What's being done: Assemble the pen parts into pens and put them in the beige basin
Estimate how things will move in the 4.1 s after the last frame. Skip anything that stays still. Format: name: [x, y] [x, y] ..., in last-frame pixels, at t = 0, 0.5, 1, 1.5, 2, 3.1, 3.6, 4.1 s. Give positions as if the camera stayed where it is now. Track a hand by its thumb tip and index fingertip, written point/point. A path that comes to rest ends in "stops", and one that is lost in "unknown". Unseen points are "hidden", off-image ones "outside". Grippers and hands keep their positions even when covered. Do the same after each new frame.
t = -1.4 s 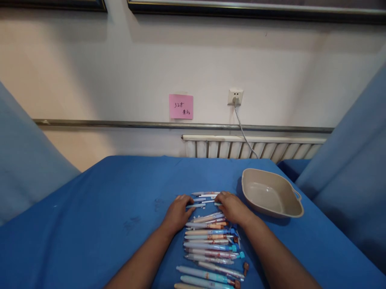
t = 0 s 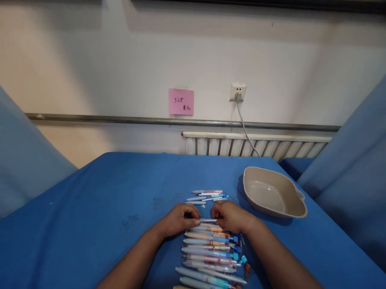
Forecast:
pale lavender pen: [207, 220] [205, 212] [205, 209] [203, 207] [201, 205] [195, 202] stops
left hand: [200, 223]/[199, 224] [199, 212]/[199, 211] [202, 211]/[204, 213] [199, 204]/[200, 204] [199, 207]/[200, 192] [190, 198]/[193, 201] [191, 195]/[193, 195] [196, 203]/[197, 201]
right hand: [219, 222]/[213, 219] [215, 215]/[211, 214] [209, 212]/[209, 215] [209, 208]/[207, 209] [211, 206]/[208, 205] [214, 203]/[210, 203] [216, 203]/[214, 204] [217, 204]/[215, 204]

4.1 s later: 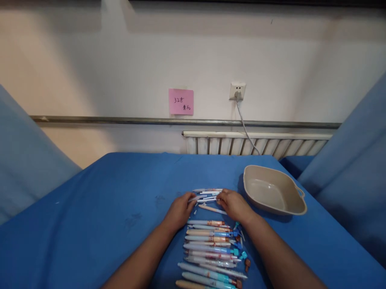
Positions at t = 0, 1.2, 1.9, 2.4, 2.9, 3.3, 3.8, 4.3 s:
cream pen: [212, 209] [212, 201] [208, 204] [205, 203] [204, 203] [198, 200] [204, 202] [201, 206]
left hand: [197, 201]/[198, 200] [198, 209]/[200, 206] [201, 205]/[203, 203] [200, 202]/[201, 198] [197, 201]/[200, 193] [192, 198]/[197, 196] [199, 202]/[204, 199] [199, 207]/[204, 206]
right hand: [218, 202]/[215, 202] [221, 205]/[219, 204] [213, 210]/[211, 211] [213, 204]/[210, 206] [213, 204]/[210, 206] [219, 199]/[216, 199] [214, 206]/[211, 206] [224, 204]/[221, 202]

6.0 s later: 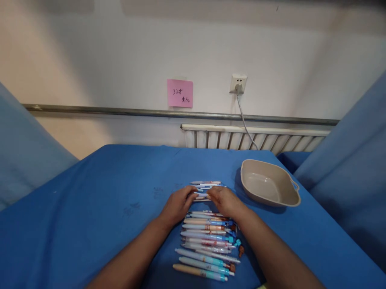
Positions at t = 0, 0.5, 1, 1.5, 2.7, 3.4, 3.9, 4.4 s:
blue and orange pen: [202, 195] [200, 196] [199, 191] [187, 187] hidden hidden hidden hidden
white patterned pen: hidden hidden [206, 213] [206, 213] [206, 213] [206, 213] [200, 207] [198, 203]
left hand: [196, 196]/[199, 191] [197, 198]/[198, 185] [192, 192]/[195, 188] [183, 187]/[184, 181] [198, 197]/[200, 192] [195, 198]/[200, 191] [192, 214]/[197, 210] [192, 201]/[195, 203]
right hand: [208, 197]/[208, 201] [209, 197]/[209, 201] [215, 193]/[216, 195] [218, 193]/[220, 196] [221, 198]/[221, 191] [213, 210]/[209, 205] [214, 211]/[206, 208] [206, 206]/[204, 208]

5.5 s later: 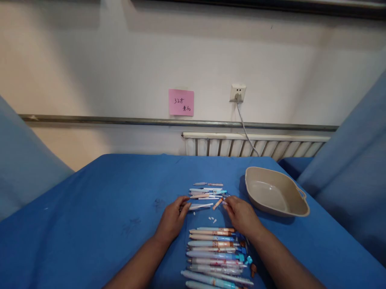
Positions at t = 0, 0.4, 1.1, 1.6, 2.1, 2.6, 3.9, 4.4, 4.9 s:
light blue pen with orange print: [214, 229] [214, 229] [214, 229] [214, 229] [213, 228] [209, 214] [208, 211] [198, 207] hidden
left hand: [190, 205]/[191, 199] [192, 205]/[192, 201] [198, 206]/[201, 204] [202, 229]/[206, 231] [202, 231]/[204, 231] [203, 218]/[206, 215] [200, 205]/[203, 209] [190, 198]/[191, 197] [207, 217]/[211, 209]
right hand: [225, 206]/[222, 206] [222, 212]/[220, 213] [225, 202]/[222, 200] [220, 227]/[214, 223] [218, 219]/[215, 217] [217, 216]/[218, 222] [218, 212]/[214, 212] [225, 210]/[225, 215] [223, 213]/[215, 211]

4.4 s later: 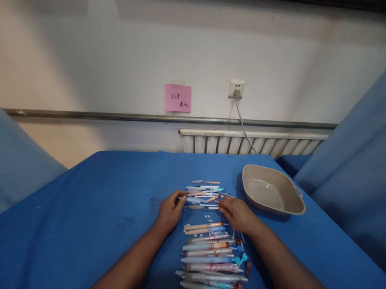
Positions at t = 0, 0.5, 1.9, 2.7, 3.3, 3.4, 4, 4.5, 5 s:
peach pen with orange print: [204, 226] [204, 226] [210, 218] [207, 213] [198, 208] [199, 208] [194, 201] hidden hidden
left hand: [185, 197]/[187, 196] [202, 216]/[207, 208] [205, 215]/[204, 220] [197, 208]/[200, 211] [195, 207]/[197, 204] [196, 208]/[198, 207] [184, 200]/[186, 200] [199, 218]/[202, 211] [199, 223]/[197, 222]
right hand: [221, 209]/[221, 214] [219, 212]/[211, 210] [210, 220]/[210, 224] [215, 212]/[215, 214] [223, 205]/[222, 207] [225, 201]/[223, 201] [216, 213]/[214, 215] [216, 216]/[213, 204] [214, 222]/[212, 218]

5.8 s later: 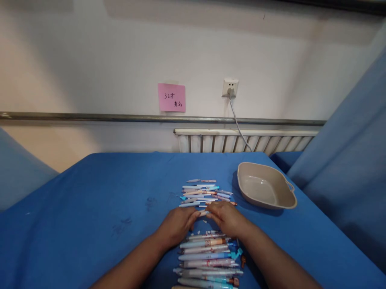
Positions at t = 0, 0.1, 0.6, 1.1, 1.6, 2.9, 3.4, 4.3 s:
peach and blue pen: [203, 214] [198, 213] [203, 211] [200, 208] [195, 209] hidden hidden hidden
slim white pen: hidden hidden hidden [208, 234] [208, 234] [208, 234] [205, 233] [203, 224]
left hand: [200, 213]/[198, 224] [200, 214]/[201, 208] [195, 210]/[200, 203] [195, 211]/[195, 213] [194, 211]/[194, 212] [193, 219]/[194, 213] [192, 232]/[192, 229] [200, 222]/[200, 230]
right hand: [207, 217]/[205, 218] [207, 215]/[205, 215] [210, 214]/[206, 213] [218, 207]/[216, 207] [218, 213]/[218, 212] [216, 215]/[213, 209] [215, 234]/[212, 227] [209, 228]/[210, 231]

